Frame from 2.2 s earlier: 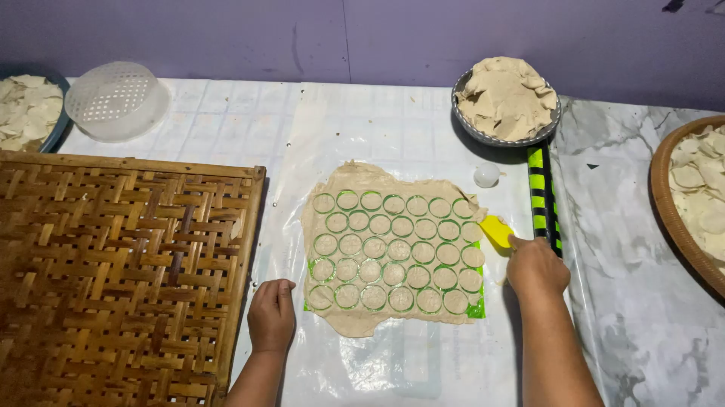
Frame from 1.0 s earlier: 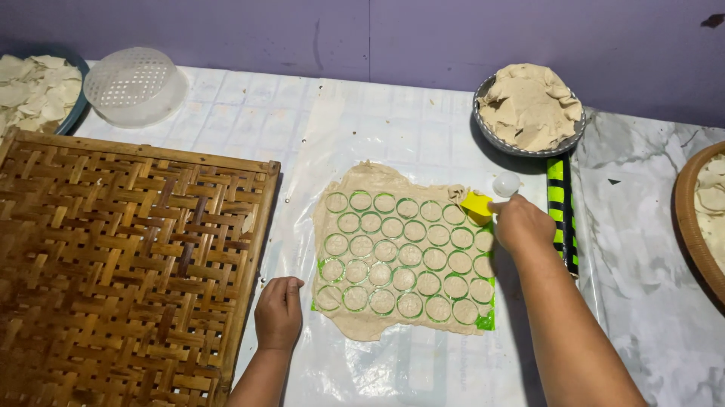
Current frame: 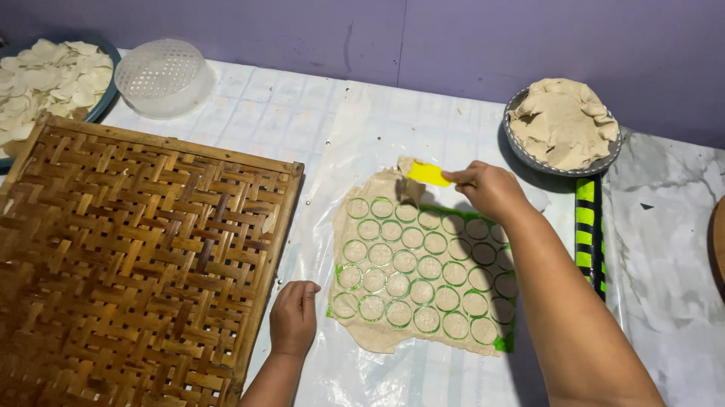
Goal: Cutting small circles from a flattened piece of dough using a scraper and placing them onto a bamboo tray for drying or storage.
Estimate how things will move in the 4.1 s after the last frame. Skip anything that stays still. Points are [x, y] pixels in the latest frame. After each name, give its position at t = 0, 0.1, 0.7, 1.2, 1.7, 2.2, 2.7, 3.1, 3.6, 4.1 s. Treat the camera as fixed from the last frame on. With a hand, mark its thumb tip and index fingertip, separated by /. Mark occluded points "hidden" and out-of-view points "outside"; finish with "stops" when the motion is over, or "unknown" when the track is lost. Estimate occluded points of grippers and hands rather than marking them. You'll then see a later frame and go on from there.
yellow plastic spatula: [439, 177] [426, 159] [436, 200] [422, 164] [477, 190] [505, 178] [458, 188] [418, 199] [359, 204] [352, 248]
long crumpled dough scrap: [406, 179] [396, 157] [402, 183] [391, 141] [436, 163] [441, 181] stops
left hand: [309, 285]/[315, 289] [308, 285]/[314, 290] [306, 284]/[314, 288] [308, 282]/[314, 288] [308, 284]/[314, 289] [307, 282]/[312, 288] [307, 282]/[312, 287] [304, 284]/[311, 288] [302, 284]/[309, 288] [292, 285]/[303, 284]
right hand: [459, 191]/[444, 176] [445, 175]/[432, 158] [447, 205]/[438, 197] [427, 177]/[422, 162] [480, 202]/[485, 214] [526, 193]/[519, 186] [469, 204]/[469, 193] [439, 212]/[436, 201] [370, 206]/[374, 204] [370, 254]/[367, 248]

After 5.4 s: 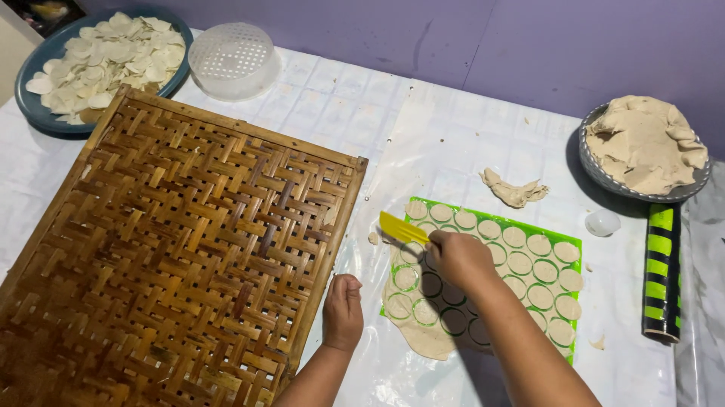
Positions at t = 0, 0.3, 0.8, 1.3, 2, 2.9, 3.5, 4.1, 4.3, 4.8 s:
yellow plastic spatula: [416, 235] [445, 226] [434, 234] [405, 271] [409, 268] [540, 196] [554, 215] [545, 222] [540, 234] [608, 314]
left hand: [353, 280]/[357, 286] [354, 282]/[358, 287] [354, 282]/[358, 286] [345, 283]/[352, 289] [340, 284]/[350, 293] [336, 282]/[351, 293] [344, 281]/[354, 293] [349, 279]/[354, 284] [350, 281]/[350, 273] [305, 307]/[320, 263]
right hand: [430, 244]/[432, 244] [463, 240]/[461, 238] [445, 245]/[448, 243] [422, 281]/[423, 277] [424, 275]/[424, 272] [555, 222]/[549, 199] [566, 236]/[561, 226] [553, 238]/[557, 244] [546, 257]/[546, 263] [610, 336]/[610, 311]

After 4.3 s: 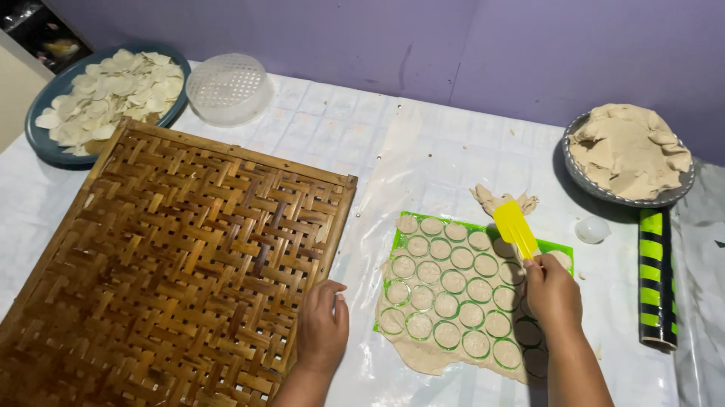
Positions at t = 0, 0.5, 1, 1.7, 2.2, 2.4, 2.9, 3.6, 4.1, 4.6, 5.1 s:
yellow plastic spatula: [522, 241] [592, 316] outside outside outside outside outside outside outside outside [489, 406]
left hand: [340, 297]/[340, 289] [298, 326]/[311, 282] [389, 346]/[383, 311] [409, 366]/[405, 332] [408, 364]/[402, 331] [408, 364]/[401, 329] [406, 363]/[399, 329] stops
right hand: [529, 263]/[531, 269] [595, 337]/[594, 313] outside outside/[617, 405] outside/[607, 406] outside outside outside outside outside outside

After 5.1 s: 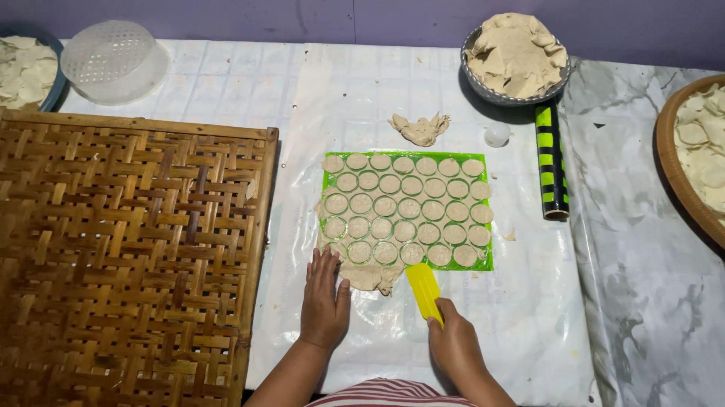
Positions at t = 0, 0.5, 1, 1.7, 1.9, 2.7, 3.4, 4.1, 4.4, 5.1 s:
yellow plastic spatula: [429, 303] [418, 302] [373, 305] [351, 310] [343, 299] [346, 223] [346, 208] [429, 125] [435, 140] [497, 166]
dough edge trimming: [372, 278] [365, 280] [352, 284] [329, 300] [312, 282] [317, 205] [317, 198] [418, 125] [425, 121] [425, 121]
left hand: [345, 280]/[335, 253] [341, 278]/[333, 252] [315, 276]/[310, 250] [299, 285]/[285, 254] [294, 291]/[272, 258] [297, 283]/[277, 252] [297, 279]/[279, 251] [302, 278]/[284, 250] stops
right hand: [432, 319]/[437, 302] [422, 321]/[423, 305] [400, 327]/[389, 304] [363, 324]/[365, 318] [348, 309]/[346, 317] [348, 228]/[346, 233] [347, 212]/[342, 214] [434, 148]/[431, 131] [443, 166]/[437, 145] [499, 186]/[496, 177]

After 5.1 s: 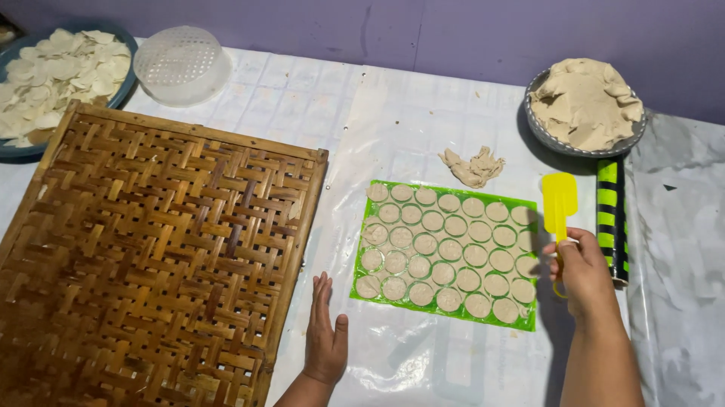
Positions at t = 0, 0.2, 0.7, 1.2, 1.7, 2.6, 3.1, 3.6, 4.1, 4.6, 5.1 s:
yellow plastic spatula: [560, 220] [584, 250] [574, 334] [550, 344] [556, 325] [547, 297] [533, 293] [550, 273] [533, 268] [503, 186] [502, 203]
right hand: [560, 243]/[557, 231] [583, 274]/[583, 255] [589, 359]/[590, 339] [554, 369]/[559, 347] [560, 347]/[567, 327] [559, 307]/[561, 307] [546, 299]/[539, 305] [561, 279]/[564, 283] [546, 272]/[544, 277] [509, 199]/[509, 188] [512, 209]/[509, 200]

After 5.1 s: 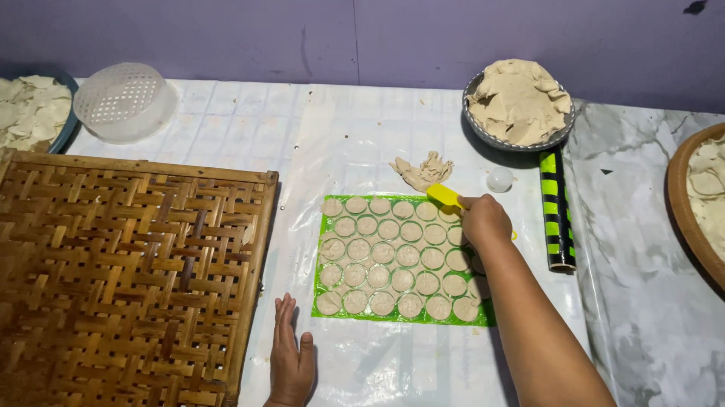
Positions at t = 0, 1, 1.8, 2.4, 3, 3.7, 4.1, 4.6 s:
yellow plastic spatula: [453, 200] [515, 322] [495, 318] [486, 274] [440, 192] [527, 314] [510, 320] [504, 315]
right hand: [463, 205]/[460, 197] [528, 342]/[529, 326] [506, 325]/[507, 326] [496, 281]/[487, 281] [448, 200]/[445, 194] [534, 333]/[534, 314] [516, 342]/[513, 323] [510, 338]/[506, 318]

